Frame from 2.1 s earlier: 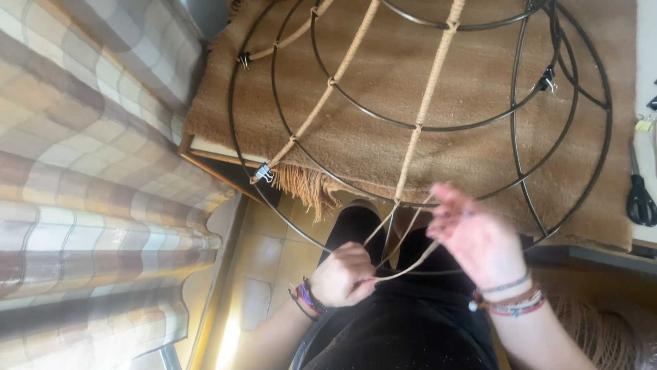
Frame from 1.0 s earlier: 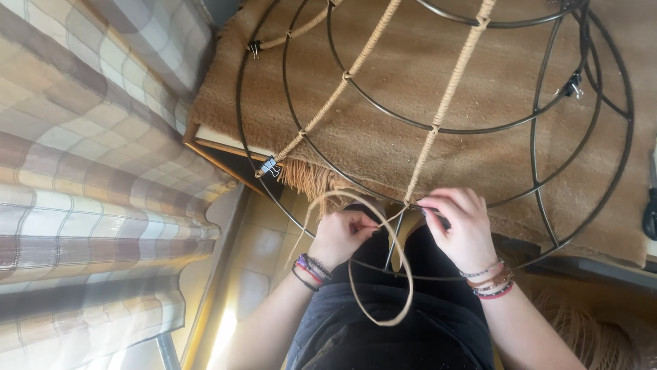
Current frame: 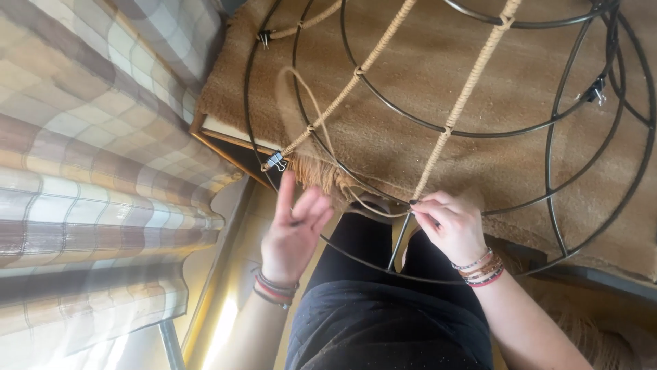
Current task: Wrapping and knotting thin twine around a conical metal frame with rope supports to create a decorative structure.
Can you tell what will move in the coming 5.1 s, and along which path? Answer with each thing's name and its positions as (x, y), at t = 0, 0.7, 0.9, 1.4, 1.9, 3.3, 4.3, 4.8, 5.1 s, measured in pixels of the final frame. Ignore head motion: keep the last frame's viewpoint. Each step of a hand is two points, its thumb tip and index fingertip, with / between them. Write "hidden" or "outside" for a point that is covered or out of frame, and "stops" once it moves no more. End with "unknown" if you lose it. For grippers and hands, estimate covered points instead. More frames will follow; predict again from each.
thin tan twine strand: (326, 139) (374, 198) (366, 193) (399, 204) (404, 214) (349, 308) (440, 287) (376, 298) (330, 307)
left hand: (299, 214)/(291, 174) (397, 223)/(391, 222) (395, 216)/(396, 221) (406, 202)/(405, 206) (399, 217)/(398, 217) (377, 211)/(375, 211) (411, 217)/(413, 230) (376, 219)/(374, 217) (381, 218)/(376, 221)
right hand: (414, 208)/(414, 211) (413, 208)/(413, 211) (420, 212)/(417, 204) (432, 239)/(420, 244) (427, 214)/(416, 217) (415, 215)/(409, 202) (504, 310)/(521, 326) (424, 251)/(413, 241) (417, 225)/(412, 220)

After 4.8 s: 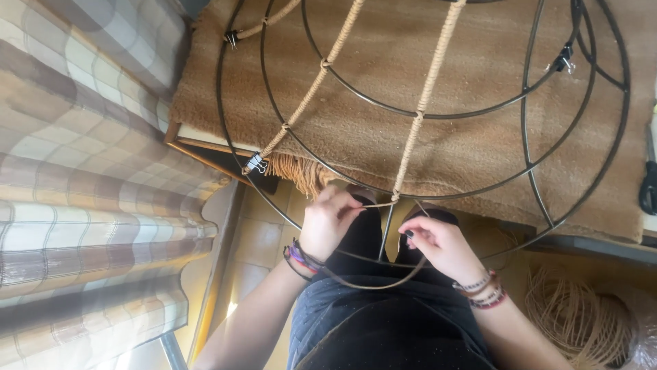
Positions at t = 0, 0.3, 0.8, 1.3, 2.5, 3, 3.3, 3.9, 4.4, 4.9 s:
thin tan twine strand: (368, 288) (324, 302) (370, 300) (366, 342) (394, 236) (409, 299) (371, 305) (414, 219) (431, 270) (387, 289)
left hand: (362, 209)/(359, 207) (365, 209)/(362, 212) (362, 222)/(359, 210) (361, 202)/(355, 206) (349, 253)/(360, 265) (388, 222)/(390, 227) (364, 207)/(363, 212) (363, 211)/(363, 225) (387, 204)/(393, 227) (390, 211)/(391, 217)
right hand: (412, 236)/(400, 228) (404, 211)/(398, 207) (420, 251)/(431, 256) (405, 255)/(392, 245) (437, 233)/(425, 232) (452, 286)/(449, 284) (405, 215)/(397, 199) (440, 233)/(428, 232) (482, 286)/(482, 289) (393, 234)/(383, 222)

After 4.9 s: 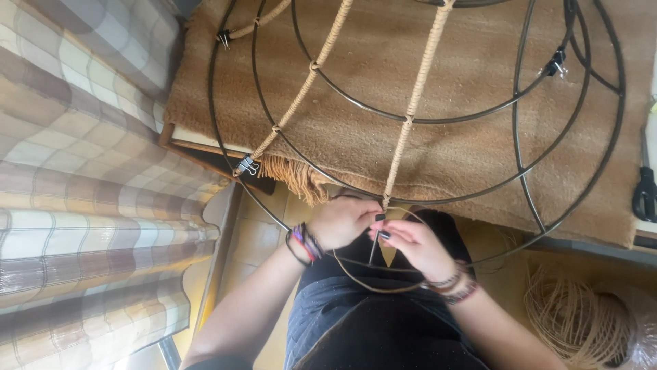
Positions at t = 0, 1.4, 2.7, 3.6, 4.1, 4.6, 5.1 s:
thin tan twine strand: (378, 291) (360, 294) (409, 278) (307, 328) (358, 315) (273, 198) (365, 216)
left hand: (380, 213)/(382, 219) (356, 205)/(354, 210) (382, 223)/(375, 228) (361, 226)/(357, 229) (285, 217)/(308, 194) (373, 242)/(359, 199) (352, 218)/(350, 217)
right hand: (384, 235)/(375, 224) (381, 220)/(370, 200) (469, 302)/(457, 288) (385, 213)/(375, 209) stops

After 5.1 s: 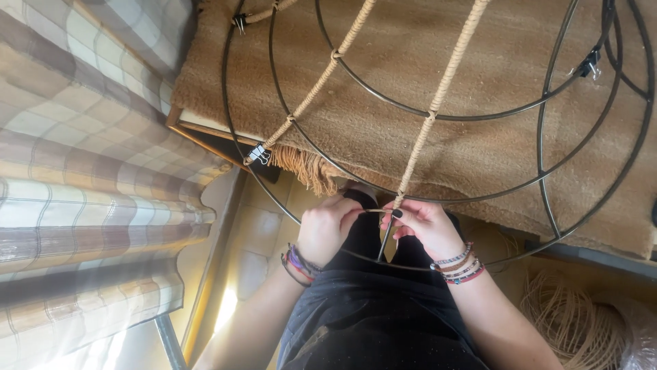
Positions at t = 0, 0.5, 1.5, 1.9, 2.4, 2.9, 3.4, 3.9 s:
thin tan twine strand: (375, 211) (283, 211) (404, 311) (398, 285) (387, 288) (391, 337) (369, 311) (314, 301)
left hand: (362, 212)/(360, 210) (400, 209)/(392, 214) (391, 212)/(396, 217) (391, 203)/(384, 206) (388, 199)/(402, 228) (388, 216)/(393, 220) (359, 210)/(355, 214) (367, 209)/(381, 205)
right hand: (394, 211)/(385, 206) (394, 208)/(385, 209) (430, 231)/(413, 225) (395, 213)/(383, 209) (405, 296)/(383, 288) (408, 213)/(399, 203) (396, 211)/(388, 208) (398, 208)/(389, 204)

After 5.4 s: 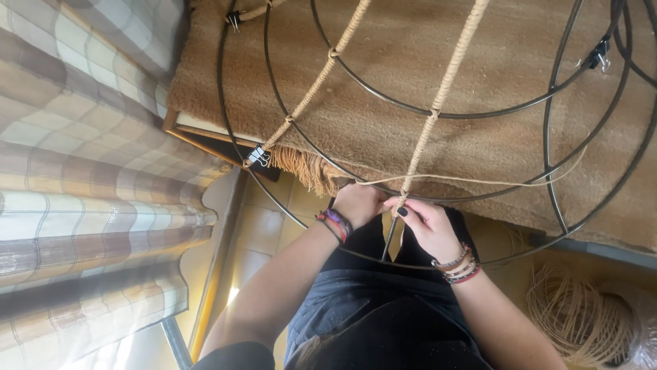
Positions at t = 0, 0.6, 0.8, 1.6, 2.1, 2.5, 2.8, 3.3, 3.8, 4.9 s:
thin tan twine strand: (462, 180) (389, 293) (405, 295) (315, 311) (342, 311) (458, 206) (456, 219) (388, 193) (417, 253) (361, 278)
left hand: (393, 205)/(384, 204) (402, 221)/(407, 234) (396, 217)/(390, 234) (363, 233)/(353, 253) (354, 255)/(374, 202) (326, 265)/(357, 233) (349, 207)/(348, 212) (401, 203)/(382, 215) (398, 220)/(407, 234) (366, 202)/(364, 197)
right hand: (399, 208)/(387, 202) (406, 303)/(404, 304) (439, 290)/(427, 284) (397, 214)/(390, 209) (398, 211)/(390, 208) (398, 212)/(390, 211) (398, 213)/(391, 208) (401, 216)/(396, 216) (404, 298)/(401, 293) (418, 230)/(416, 227)

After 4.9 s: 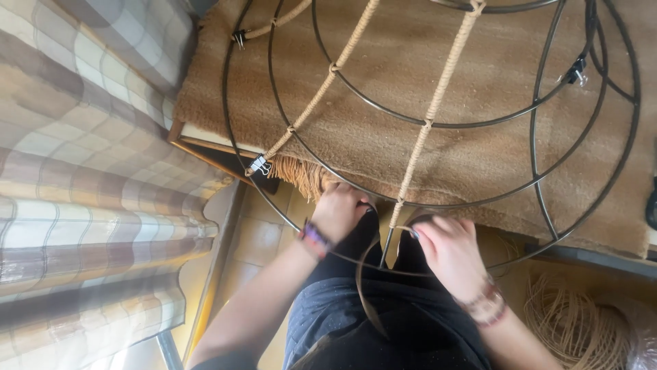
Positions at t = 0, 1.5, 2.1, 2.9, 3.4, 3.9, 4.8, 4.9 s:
thin tan twine strand: (361, 283) (389, 296) (381, 284) (383, 225) (409, 239) (375, 297) (396, 261) (388, 279)
left hand: (365, 209)/(363, 204) (381, 225)/(402, 242) (369, 237)/(366, 230) (365, 213)/(358, 227) (375, 221)/(373, 234) (391, 233)/(387, 242) (387, 241)/(390, 245) (387, 218)/(406, 244)
right hand: (417, 234)/(414, 232) (399, 311)/(396, 305) (401, 234)/(391, 222) (397, 223)/(389, 217) (425, 257)/(418, 257) (423, 275)/(411, 263) (407, 281)/(396, 275) (394, 299)/(394, 294)

